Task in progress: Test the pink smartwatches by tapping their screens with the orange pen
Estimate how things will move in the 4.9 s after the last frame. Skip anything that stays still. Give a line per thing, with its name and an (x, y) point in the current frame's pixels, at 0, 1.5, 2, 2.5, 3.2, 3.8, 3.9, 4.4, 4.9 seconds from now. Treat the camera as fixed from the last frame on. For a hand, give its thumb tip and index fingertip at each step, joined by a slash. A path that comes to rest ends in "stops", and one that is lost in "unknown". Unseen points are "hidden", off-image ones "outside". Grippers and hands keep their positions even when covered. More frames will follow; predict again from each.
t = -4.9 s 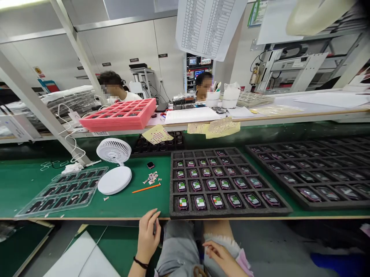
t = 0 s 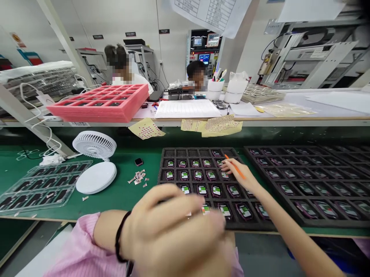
orange pen: (235, 167) (229, 155) (208, 152) (209, 140) stops
pink smartwatch: (170, 163) (169, 161) (175, 155) (185, 145) (184, 146) (185, 146) (185, 146) (185, 144) (183, 144)
pink smartwatch: (220, 163) (215, 155) (199, 150) (199, 143) (198, 143) (197, 143) (198, 143) (198, 143) (202, 142)
left hand: (184, 219)/(212, 213) (175, 165)/(169, 159) (174, 154)/(174, 150) (188, 142)/(189, 137) (187, 142)/(188, 139) (187, 142)/(189, 139) (186, 141)/(189, 139) (190, 147)/(188, 134) (182, 138)/(186, 135)
right hand: (226, 163)/(222, 165) (216, 155)/(213, 151) (197, 156)/(197, 146) (199, 138)/(195, 136) (201, 139)/(196, 137) (200, 140)/(196, 137) (200, 141)/(196, 138) (201, 139)/(196, 138) (205, 137)/(199, 136)

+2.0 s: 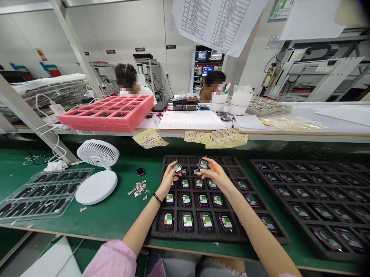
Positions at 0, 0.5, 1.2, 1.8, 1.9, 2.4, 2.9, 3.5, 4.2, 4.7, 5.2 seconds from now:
orange pen: (213, 167) (214, 154) (215, 155) (214, 156) (214, 155) (214, 155) (217, 154) (213, 155) stops
pink smartwatch: (178, 168) (189, 159) (188, 159) (189, 160) (189, 160) (189, 158) (186, 157) (186, 155) (186, 157) (186, 157) (187, 162)
pink smartwatch: (203, 164) (203, 157) (202, 157) (202, 157) (202, 158) (203, 158) (207, 157) (202, 156) (203, 158) (200, 158) (204, 161)
left hand: (177, 167)/(178, 162) (192, 156)/(193, 150) (191, 156)/(192, 152) (191, 156)/(193, 153) (190, 155)/(194, 153) (194, 162)/(192, 147) (186, 152)/(190, 148) (190, 158)/(189, 144) (187, 153)/(189, 147) (192, 161)/(189, 148) (190, 155)/(192, 156)
right hand: (201, 171)/(202, 160) (204, 152)/(200, 149) (206, 154)/(200, 151) (205, 155)/(200, 151) (204, 156)/(200, 152) (206, 154)/(201, 152) (210, 152)/(203, 150) (203, 159)/(200, 150) (203, 156)/(201, 153) (200, 162)/(198, 153) (202, 156)/(201, 157)

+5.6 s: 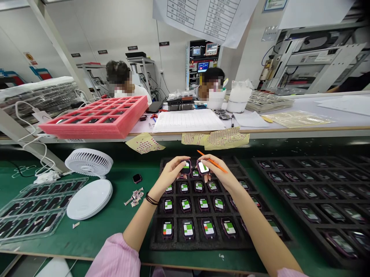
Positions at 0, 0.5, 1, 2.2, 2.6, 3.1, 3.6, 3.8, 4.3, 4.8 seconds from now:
left hand: (187, 162)/(190, 159) (186, 162)/(190, 159) (186, 161)/(191, 160) (191, 169)/(190, 159) (188, 164)/(187, 160) (188, 164)/(189, 158) (187, 162)/(188, 157) stops
right hand: (201, 161)/(199, 161) (201, 160)/(200, 162) (200, 162)/(200, 163) (202, 159)/(199, 160) (201, 164)/(196, 159) (202, 161)/(198, 159) (200, 165)/(198, 159) (199, 170)/(198, 159) (203, 159)/(204, 161) (200, 171)/(199, 159)

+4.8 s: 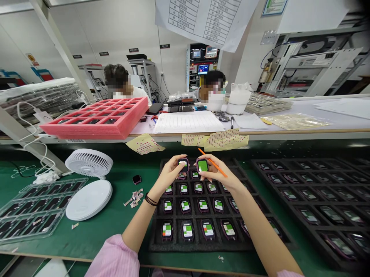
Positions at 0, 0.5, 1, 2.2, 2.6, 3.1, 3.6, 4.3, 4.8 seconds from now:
orange pen: (213, 162) (209, 165) (207, 170) (234, 166) (234, 174) (235, 177) (234, 179) (222, 167) (212, 167)
pink smartwatch: (183, 165) (189, 169) (191, 174) (190, 173) stops
pink smartwatch: (203, 165) (199, 169) (196, 173) stops
left hand: (186, 162)/(187, 156) (194, 177)/(194, 159) (194, 181)/(197, 165) (193, 179)/(196, 163) (192, 179)/(194, 162) (192, 178)/(194, 162) (194, 181)/(196, 164) (193, 178)/(195, 163) (200, 181)/(196, 162)
right hand: (200, 172)/(199, 161) (199, 163)/(194, 161) (196, 175)/(189, 162) (239, 157)/(215, 153) (234, 161)/(213, 175) (232, 164)/(211, 176) (231, 167)/(211, 178) (208, 163)/(210, 170) (198, 170)/(210, 171)

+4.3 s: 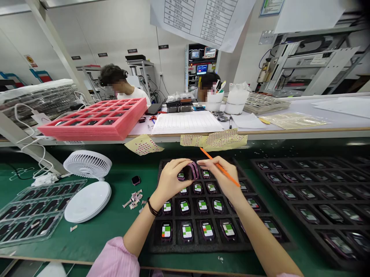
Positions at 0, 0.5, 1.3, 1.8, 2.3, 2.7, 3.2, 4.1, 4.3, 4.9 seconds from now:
orange pen: (220, 167) (210, 167) (213, 166) (196, 165) (184, 161) (199, 161) (196, 164) (199, 165) (203, 160) (208, 162)
pink smartwatch: (191, 171) (189, 171) (175, 159) (168, 163) (165, 166) hidden hidden hidden hidden hidden
pink smartwatch: (196, 170) (194, 171) (197, 168) (186, 169) (181, 164) hidden hidden hidden hidden hidden
pink smartwatch: (181, 175) (181, 175) (181, 175) (181, 175) (181, 175) (181, 175) (181, 175) (179, 163) (179, 160) (176, 153)
pink smartwatch: hidden hidden hidden (193, 176) (193, 176) (193, 176) (193, 176) (193, 169) (194, 163) (198, 163)
left hand: (192, 178)/(193, 163) (199, 181)/(194, 163) (182, 166)/(174, 151) (170, 169)/(170, 158) (166, 167)/(166, 162) (180, 173)/(181, 169) (179, 167)/(183, 165) (181, 169)/(179, 160) (184, 166)/(179, 157) (174, 153)/(179, 150)
right hand: (207, 163)/(208, 171) (196, 171)/(208, 171) (200, 165)/(211, 169) (185, 167)/(194, 169) (182, 162)/(184, 162) (196, 168)/(194, 168) (194, 170)/(191, 168) (191, 163)/(189, 165) (193, 163)/(191, 158) (196, 169)/(197, 157)

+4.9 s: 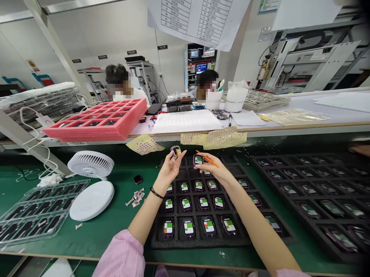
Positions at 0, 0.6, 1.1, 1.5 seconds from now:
pink smartwatch: (176, 152) (184, 159) (183, 159) (182, 161)
left hand: (174, 151)/(179, 148) (189, 167)/(185, 153) (187, 161)/(183, 154) (181, 154)/(183, 155)
right hand: (196, 166)/(197, 155) (199, 164)/(199, 152) (200, 160)/(198, 153) (201, 156)/(198, 157)

